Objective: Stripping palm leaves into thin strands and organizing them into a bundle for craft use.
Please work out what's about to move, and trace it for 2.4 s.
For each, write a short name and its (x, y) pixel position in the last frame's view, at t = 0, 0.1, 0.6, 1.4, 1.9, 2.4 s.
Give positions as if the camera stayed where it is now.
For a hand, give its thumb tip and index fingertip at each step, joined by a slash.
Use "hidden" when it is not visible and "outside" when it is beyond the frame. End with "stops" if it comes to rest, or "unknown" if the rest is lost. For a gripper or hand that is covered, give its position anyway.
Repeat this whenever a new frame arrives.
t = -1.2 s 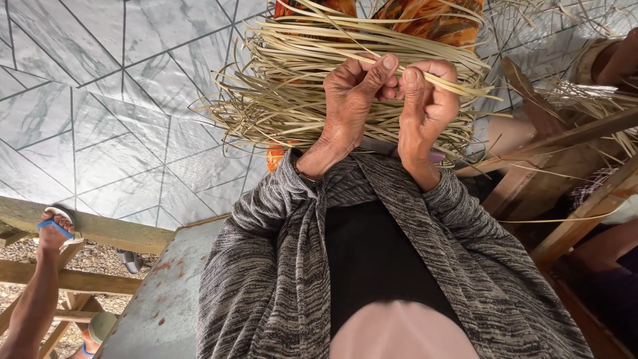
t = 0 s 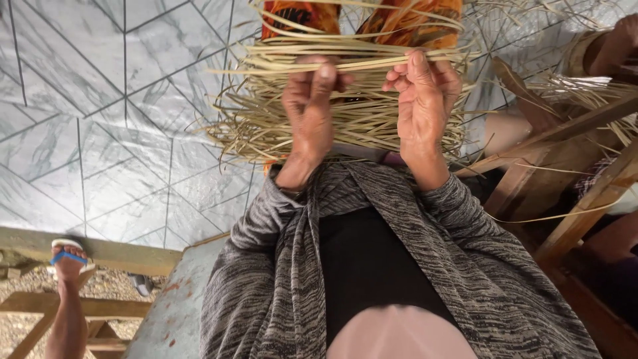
thin palm leaf strands: (367, 64) (368, 59) (369, 49) (375, 52) (374, 55) (372, 59)
left hand: (329, 69)/(330, 66) (309, 65)/(309, 63) (250, 62)/(250, 70) (249, 62)/(247, 74) (244, 63)/(243, 77) (262, 63)/(263, 76)
right hand: (415, 58)/(410, 69) (427, 52)/(421, 59) (467, 35)/(460, 37) (477, 39)/(466, 48) (482, 41)/(468, 49) (452, 49)/(443, 52)

